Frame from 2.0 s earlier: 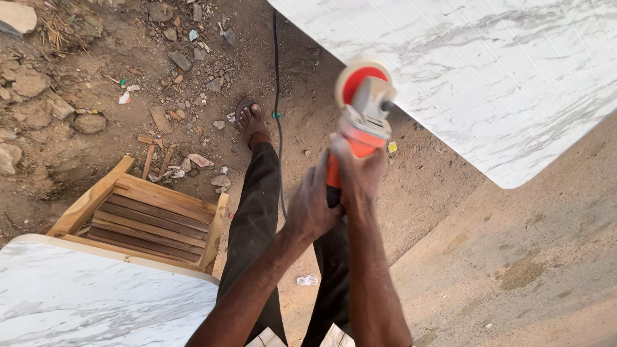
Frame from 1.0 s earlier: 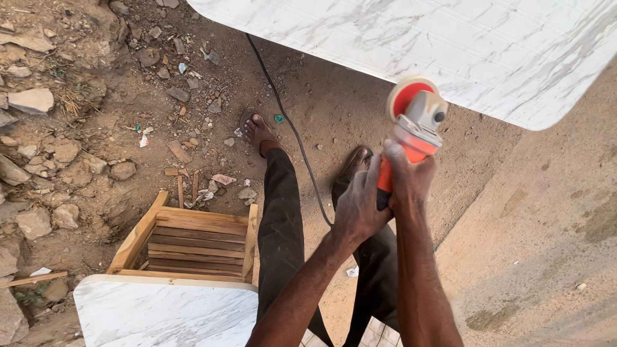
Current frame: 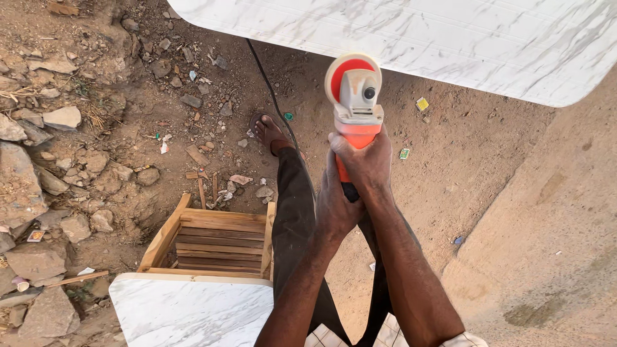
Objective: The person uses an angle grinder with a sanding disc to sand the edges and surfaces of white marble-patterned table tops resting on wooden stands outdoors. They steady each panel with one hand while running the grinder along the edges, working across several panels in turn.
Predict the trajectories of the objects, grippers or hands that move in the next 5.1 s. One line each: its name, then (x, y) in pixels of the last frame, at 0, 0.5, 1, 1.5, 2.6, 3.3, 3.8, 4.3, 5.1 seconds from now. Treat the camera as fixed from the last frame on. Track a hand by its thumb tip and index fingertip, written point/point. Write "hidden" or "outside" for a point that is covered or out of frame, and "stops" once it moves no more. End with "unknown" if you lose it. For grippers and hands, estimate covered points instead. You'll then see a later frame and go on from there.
orange and grey angle grinder: (357, 120) (418, 126) (304, 106) (429, 151) (538, 214) outside (450, 166) (329, 111) (389, 122)
black power cord: (277, 106) (277, 106) (277, 106) (277, 106) (229, 122) outside (245, 232) (257, 166) (257, 166)
left hand: (373, 187)/(328, 145) (403, 197)/(375, 142) (336, 174)/(287, 134) (306, 94)/(300, 49) (173, 47)/(173, 44) outside (238, 248)/(228, 211) (358, 179)/(308, 145) (391, 190)/(355, 155)
right hand: (335, 136)/(352, 118) (392, 135)/(400, 126) (283, 126)/(308, 105) (418, 148)/(421, 140) (586, 165)/(564, 138) outside (428, 177)/(439, 157) (310, 130)/(332, 111) (366, 137)/(376, 121)

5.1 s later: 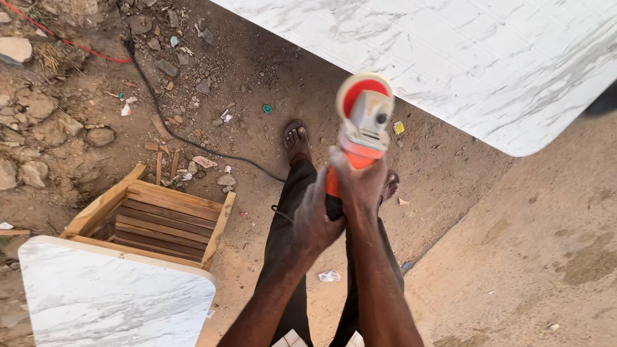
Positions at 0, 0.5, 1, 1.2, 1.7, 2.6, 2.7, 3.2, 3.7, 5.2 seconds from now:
orange and grey angle grinder: (362, 140) (349, 130) (414, 163) (455, 178) (330, 114) (394, 136) (355, 117) (380, 136) (432, 161) (414, 158)
left hand: (351, 207)/(323, 164) (354, 203)/(315, 162) (397, 225)/(372, 182) (425, 236)/(409, 190) (347, 187)/(301, 153) (388, 204)/(354, 165) (363, 188)/(322, 153) (382, 203)/(345, 168) (420, 223)/(392, 185) (409, 221)/(377, 184)
right hand: (336, 149)/(350, 136) (324, 142)/(343, 127) (392, 168)/(400, 161) (434, 178)/(438, 170) (307, 132)/(327, 113) (368, 149)/(378, 136) (330, 136)/(344, 118) (357, 148)/(373, 133) (412, 171)/(423, 159) (393, 169)/(405, 156)

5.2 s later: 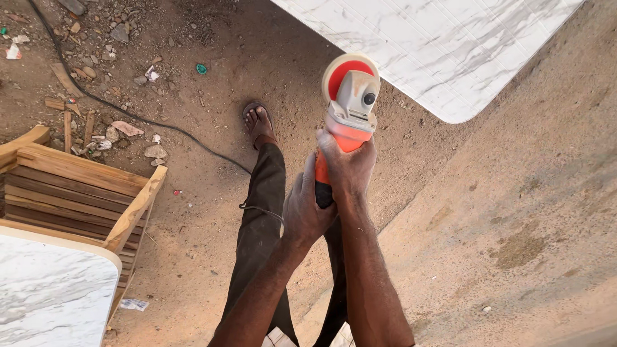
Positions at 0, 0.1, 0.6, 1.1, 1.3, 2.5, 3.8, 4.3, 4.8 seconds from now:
orange and grey angle grinder: (349, 123) (356, 128) (426, 159) (299, 94) (351, 126) (325, 97) (347, 106) (390, 139) (434, 163)
left hand: (344, 194)/(310, 153) (348, 198)/(316, 156) (394, 220)/(383, 172) (316, 172)/(270, 129) (348, 198)/(310, 156) (343, 170)/(297, 134) (360, 177)/(313, 143) (388, 204)/(354, 169) (416, 221)/(391, 180)
right hand: (324, 133)/(340, 121) (331, 135)/(349, 125) (407, 158)/(412, 150) (276, 111)/(301, 96) (327, 134)/(346, 123) (303, 115)/(324, 95) (325, 122)/(343, 102) (369, 151)/(383, 137) (413, 168)/(422, 160)

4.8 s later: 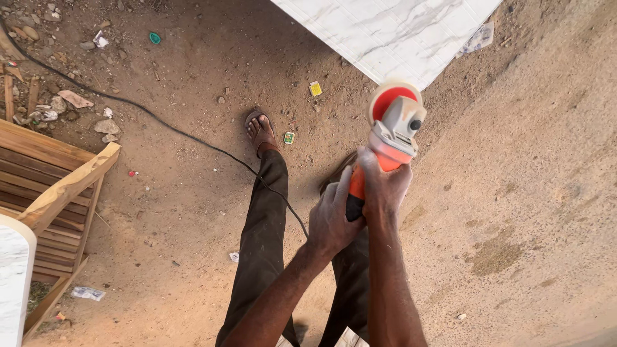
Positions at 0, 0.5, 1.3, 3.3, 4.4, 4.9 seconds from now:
orange and grey angle grinder: (389, 147) (329, 116) (333, 109) (419, 197) (376, 137) (430, 156)
left hand: (369, 210)/(343, 164) (334, 186)/(293, 146) (338, 177)/(300, 135) (241, 12)/outside (369, 201)/(338, 150) (424, 216)/(392, 168)
right hand: (364, 150)/(376, 143) (305, 124)/(331, 110) (311, 119)/(332, 108) (407, 193)/(412, 185) (349, 144)/(365, 135) (405, 167)/(416, 157)

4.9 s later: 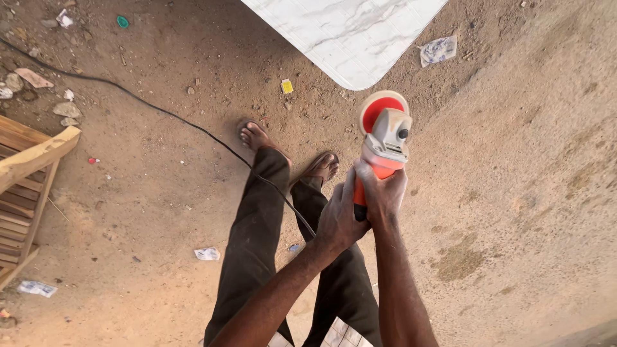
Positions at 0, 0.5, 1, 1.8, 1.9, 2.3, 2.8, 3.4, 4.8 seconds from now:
orange and grey angle grinder: (383, 154) (345, 135) (395, 127) (414, 107) (421, 104) (331, 113) (401, 113) (358, 104) (378, 97)
left hand: (376, 212)/(347, 164) (371, 186)/(323, 147) (409, 184)/(364, 148) (431, 167)/(381, 130) (435, 168)/(384, 130) (382, 168)/(322, 142) (440, 164)/(378, 137) (424, 141)/(352, 134) (437, 127)/(364, 127)
right hand: (359, 163)/(371, 155) (328, 148)/(345, 127) (372, 145)/(382, 127) (392, 127)/(400, 112) (395, 126)/(404, 110) (321, 137)/(336, 111) (386, 134)/(397, 109) (355, 129)/(362, 101) (367, 124)/(373, 94)

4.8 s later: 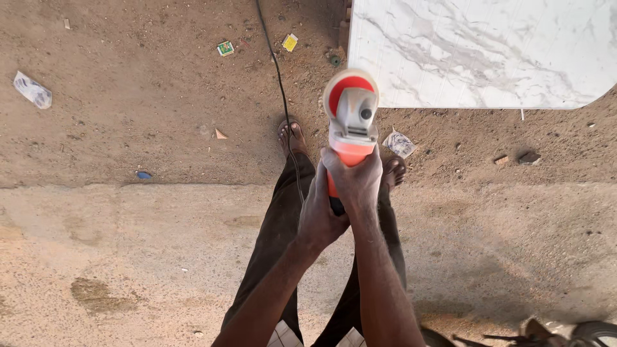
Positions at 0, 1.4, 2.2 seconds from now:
orange and grey angle grinder: (352, 140) (436, 160) (436, 158)
left hand: (366, 202)/(321, 150) (429, 221)/(396, 166) (447, 222)/(408, 168)
right hand: (327, 150)/(351, 134) (408, 166)/(427, 150) (415, 169)/(434, 154)

